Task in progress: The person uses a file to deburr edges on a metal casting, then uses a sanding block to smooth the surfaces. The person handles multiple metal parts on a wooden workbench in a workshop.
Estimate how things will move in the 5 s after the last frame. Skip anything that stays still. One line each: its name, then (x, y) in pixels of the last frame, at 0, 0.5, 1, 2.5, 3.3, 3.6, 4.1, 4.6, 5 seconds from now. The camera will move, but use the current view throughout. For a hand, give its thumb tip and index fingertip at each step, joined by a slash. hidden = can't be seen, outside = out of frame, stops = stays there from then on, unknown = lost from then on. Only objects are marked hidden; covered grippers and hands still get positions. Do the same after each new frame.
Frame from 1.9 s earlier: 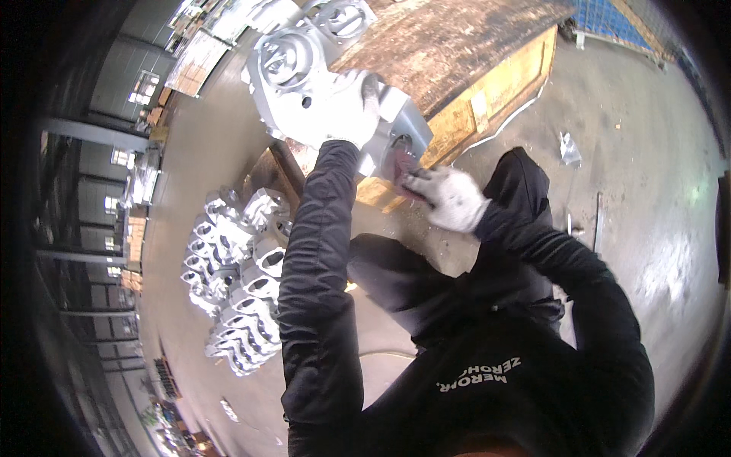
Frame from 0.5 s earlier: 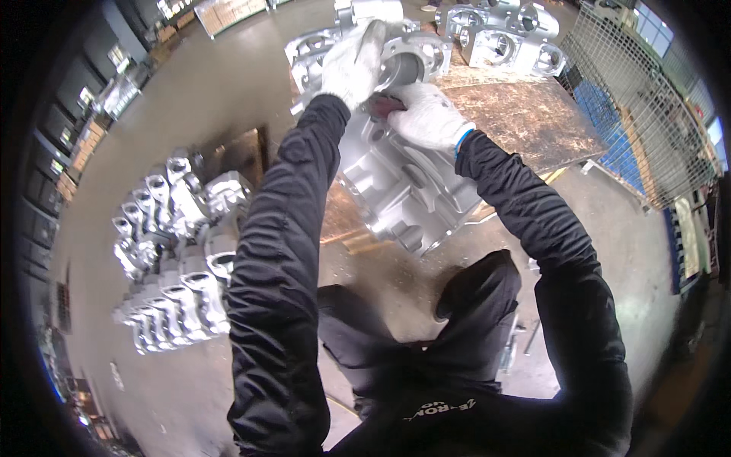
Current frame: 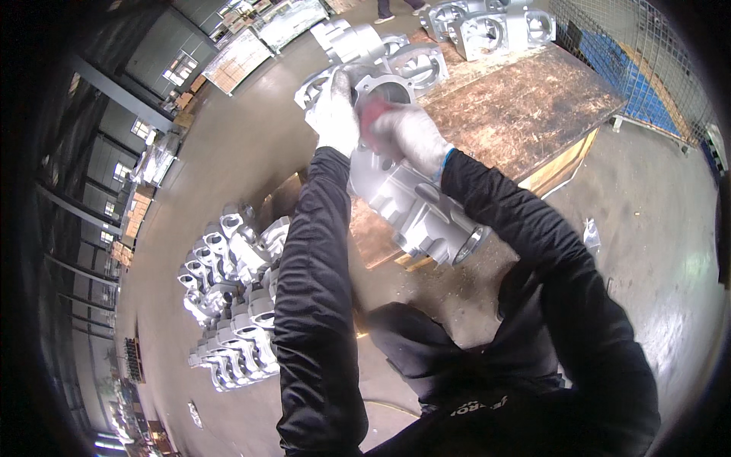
large silver metal casting: (391, 177) (387, 179) (394, 170) (407, 181) (409, 185) (410, 187) (420, 182) (411, 168) (413, 153)
maroon abrasive sanding pad: (377, 121) (414, 136) (519, 181) (383, 261) (365, 246) (403, 232) (376, 263) (419, 233) (403, 235)
left hand: (341, 77)/(348, 70) (338, 83)/(346, 76) (353, 76)/(357, 71) (347, 211)/(344, 195) (331, 210)/(345, 191) (331, 212)/(336, 190) (342, 206)/(338, 181) (424, 249)/(414, 236) (385, 232)/(385, 224)
right hand: (381, 121)/(371, 117) (438, 137)/(414, 126) (532, 196)/(511, 172) (387, 277)/(381, 263) (367, 263)/(362, 256) (408, 219)/(401, 214) (376, 270)/(370, 255) (435, 230)/(427, 226) (438, 51)/(454, 55)

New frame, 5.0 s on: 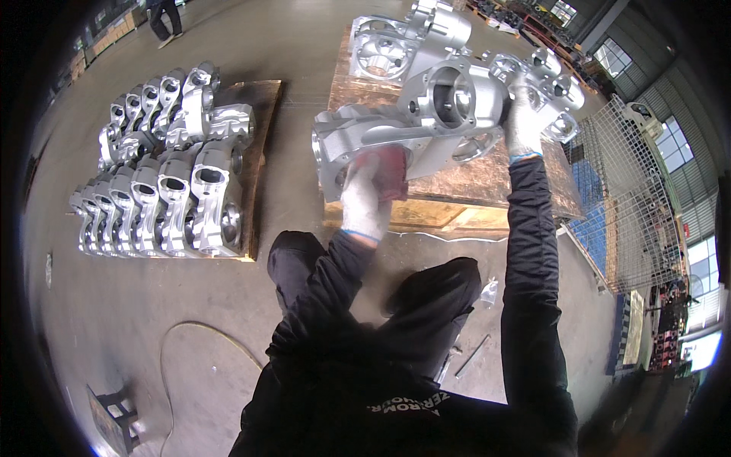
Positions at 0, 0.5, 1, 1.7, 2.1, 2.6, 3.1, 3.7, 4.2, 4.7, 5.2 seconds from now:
large silver metal casting: (425, 123) (419, 127) (414, 126) (414, 137) (409, 126) (409, 126) (416, 131) (422, 130) (424, 136) (425, 125) (425, 125)
maroon abrasive sanding pad: (387, 171) (381, 155) (379, 154) (339, 155) (425, 209) (469, 164) (449, 163) (453, 158) (442, 163) (458, 173) (460, 177)
left hand: (374, 159)/(378, 153) (386, 152)/(384, 142) (384, 151)/(384, 148) (333, 175)/(338, 164) (420, 209)/(418, 200) (500, 147)/(522, 129) (495, 110)/(492, 92) (494, 106)/(496, 96) (492, 109)/(493, 103) (468, 196)/(484, 174) (457, 167)/(455, 160)
right hand: (518, 78)/(514, 89) (502, 80)/(496, 82) (497, 80)/(496, 78) (492, 85)/(516, 85) (437, 220)/(419, 211) (469, 183)/(466, 168) (443, 164)/(443, 155) (452, 157)/(451, 151) (442, 180)/(440, 168) (472, 172)/(457, 163) (518, 171)/(527, 170)

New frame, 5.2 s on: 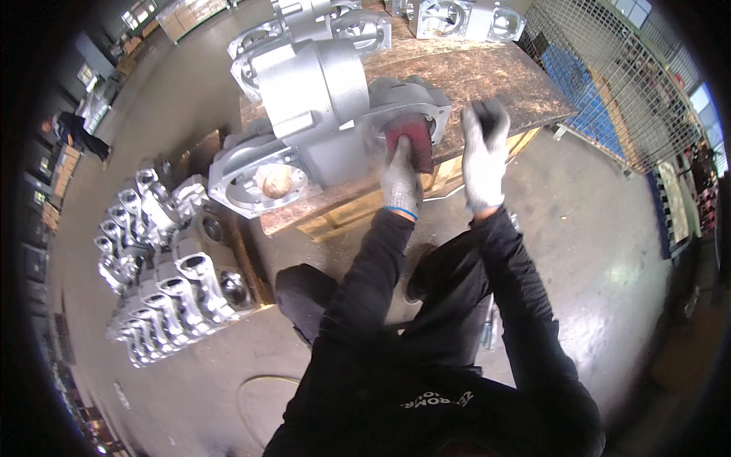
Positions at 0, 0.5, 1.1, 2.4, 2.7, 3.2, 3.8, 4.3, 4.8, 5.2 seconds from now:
large silver metal casting: (326, 128) (334, 135) (335, 138) (331, 137) (332, 135) (332, 135) (310, 121) (303, 123) (330, 130) (328, 121)
maroon abrasive sanding pad: (411, 144) (409, 147) (403, 162) (412, 170) (383, 180) (485, 183) (404, 189) (400, 187) (416, 191) (420, 181)
left hand: (400, 136)/(399, 126) (396, 135)/(399, 125) (399, 185)/(401, 180) (418, 157)/(418, 149) (373, 172)/(376, 165) (322, 198)/(290, 179) (211, 55)/(212, 50) (243, 52)/(235, 46) (268, 42)/(260, 44) (264, 36)/(263, 35)
right hand: (466, 111)/(480, 102) (425, 92)/(428, 93) (423, 102)/(437, 80) (405, 96)/(426, 75) (477, 146)/(490, 132) (478, 191)/(498, 180) (391, 218)/(407, 186) (401, 210)/(395, 190) (428, 205)/(412, 191) (431, 174)/(423, 171)

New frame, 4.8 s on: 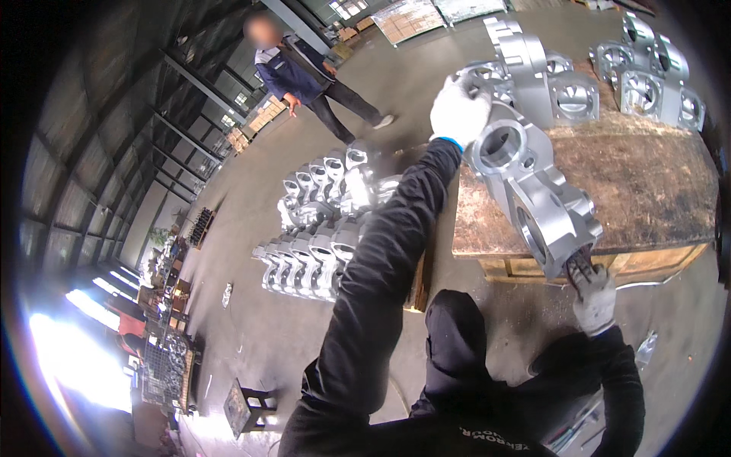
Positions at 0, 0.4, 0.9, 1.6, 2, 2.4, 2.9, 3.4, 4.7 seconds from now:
large silver metal casting: (528, 185) (528, 177) (531, 185) (536, 187) (535, 180) (543, 188) (520, 175) (530, 177) (513, 192)
maroon abrasive sanding pad: (580, 270) (586, 261) (576, 276) (590, 273) (599, 259) (583, 282) (579, 277) (585, 278) (501, 144)
right hand: (585, 287)/(577, 268) (597, 258)/(592, 252) (564, 283)/(571, 268) (590, 285)/(583, 269) (610, 247)/(605, 247) (575, 290)/(579, 271) (576, 295)/(580, 269) (582, 304)/(589, 280) (509, 127)/(500, 127)

